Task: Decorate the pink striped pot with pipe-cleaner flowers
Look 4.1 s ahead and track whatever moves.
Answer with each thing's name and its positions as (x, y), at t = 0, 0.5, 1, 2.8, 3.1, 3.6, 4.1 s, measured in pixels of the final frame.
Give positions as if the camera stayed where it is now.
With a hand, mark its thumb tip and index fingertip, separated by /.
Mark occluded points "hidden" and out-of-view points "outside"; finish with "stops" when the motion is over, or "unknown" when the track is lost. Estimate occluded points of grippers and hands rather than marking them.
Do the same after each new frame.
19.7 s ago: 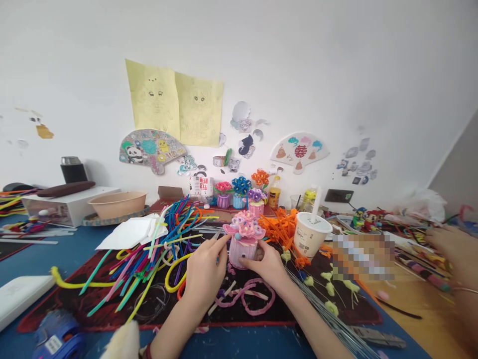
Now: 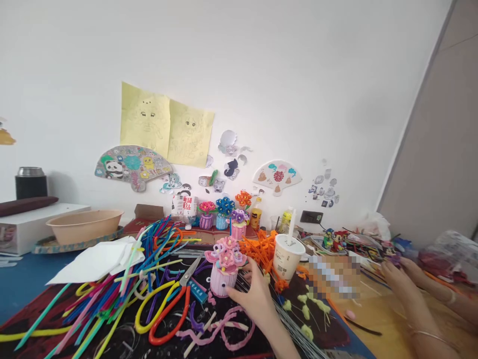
pink striped pot with pipe-cleaner flowers: (224, 271) (224, 269) hidden (234, 237) (236, 237) (236, 238) (232, 240)
small yellow pom-pom: (223, 268) hidden hidden (231, 232) stops
right hand: (233, 286)/(244, 259) (222, 294)/(225, 265) unknown

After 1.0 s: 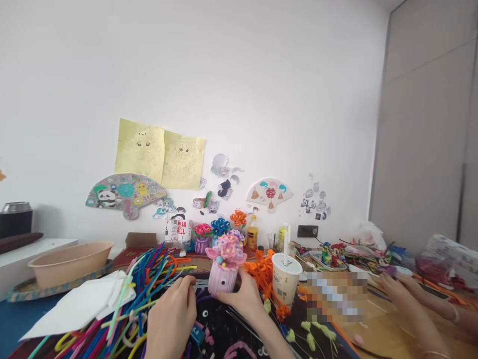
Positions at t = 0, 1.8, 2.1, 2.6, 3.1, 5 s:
small yellow pom-pom: hidden (228, 258) (227, 257) (227, 259) (228, 261) (237, 253)
left hand: (187, 286)/(195, 285) (186, 230)/(201, 236) (188, 234)/(199, 238) (190, 238)/(197, 245) (182, 241)/(190, 248) (223, 315)/(243, 307)

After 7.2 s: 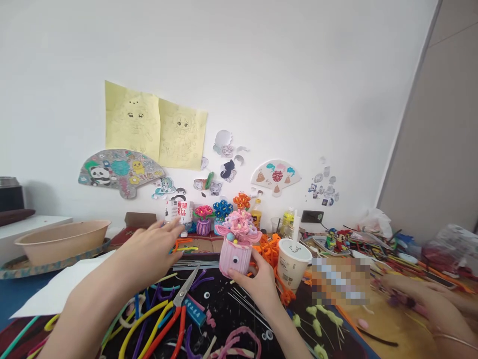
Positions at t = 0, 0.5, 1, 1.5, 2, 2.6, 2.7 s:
pink striped pot with pipe-cleaner flowers: (237, 248) (237, 250) (236, 251) (226, 265) (225, 277) stops
small yellow pom-pom: (235, 241) (234, 243) (234, 244) (225, 260) (224, 274) stops
left hand: (181, 244)/(189, 225) (163, 187)/(141, 148) (202, 219)/(207, 219) (181, 216)/(186, 216) (177, 220)/(183, 224) (182, 272)/(193, 278) (182, 276)/(192, 285)
right hand: (230, 273)/(240, 248) (228, 274)/(238, 249) (228, 275)/(238, 251) (220, 292)/(229, 260) (220, 303)/(228, 271) stops

